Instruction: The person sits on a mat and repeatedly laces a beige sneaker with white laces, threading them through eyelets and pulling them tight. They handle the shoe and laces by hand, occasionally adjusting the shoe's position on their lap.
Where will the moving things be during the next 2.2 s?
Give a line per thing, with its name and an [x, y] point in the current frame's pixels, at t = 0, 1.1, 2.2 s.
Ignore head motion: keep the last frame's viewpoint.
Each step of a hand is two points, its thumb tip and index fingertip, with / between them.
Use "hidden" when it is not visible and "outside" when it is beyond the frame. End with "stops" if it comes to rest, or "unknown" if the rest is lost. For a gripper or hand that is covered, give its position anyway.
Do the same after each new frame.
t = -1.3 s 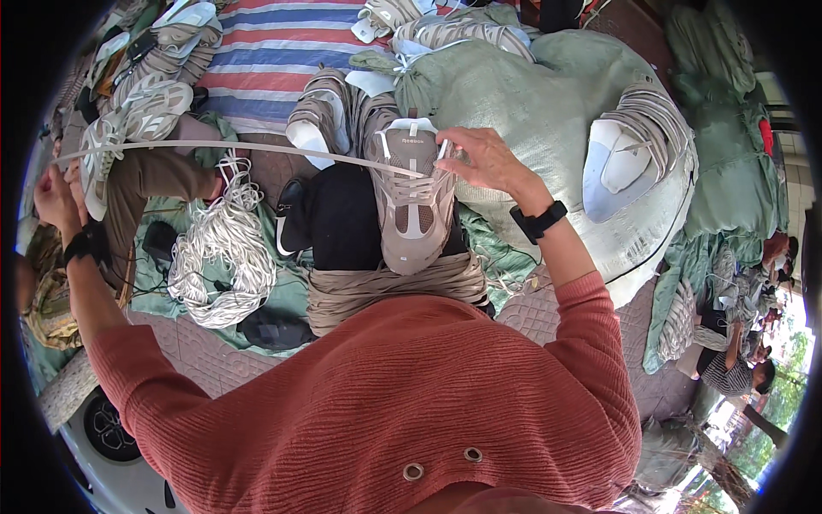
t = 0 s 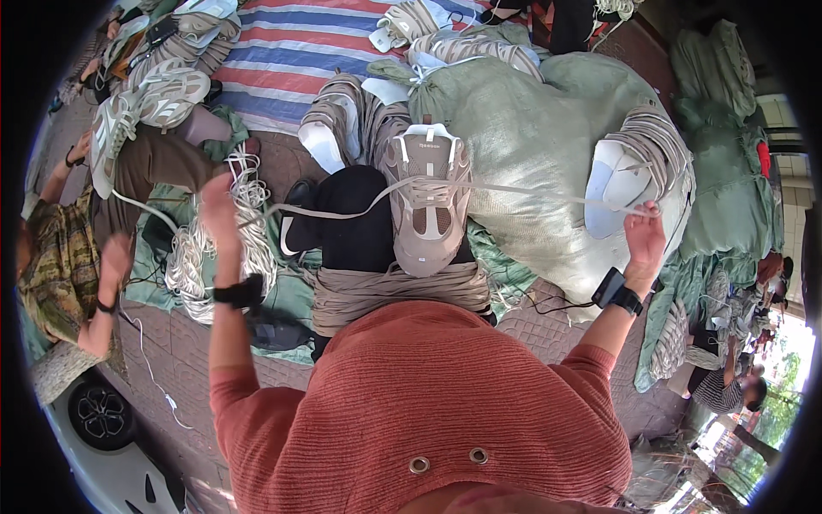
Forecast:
flat off-white shoelace: [428, 184] [401, 176] [460, 164]
left hand: [226, 193]/[228, 179] [389, 173]/[387, 181] [402, 173]/[403, 166]
right hand: [660, 205]/[656, 207] [417, 165]/[411, 161] [697, 143]/[693, 127]

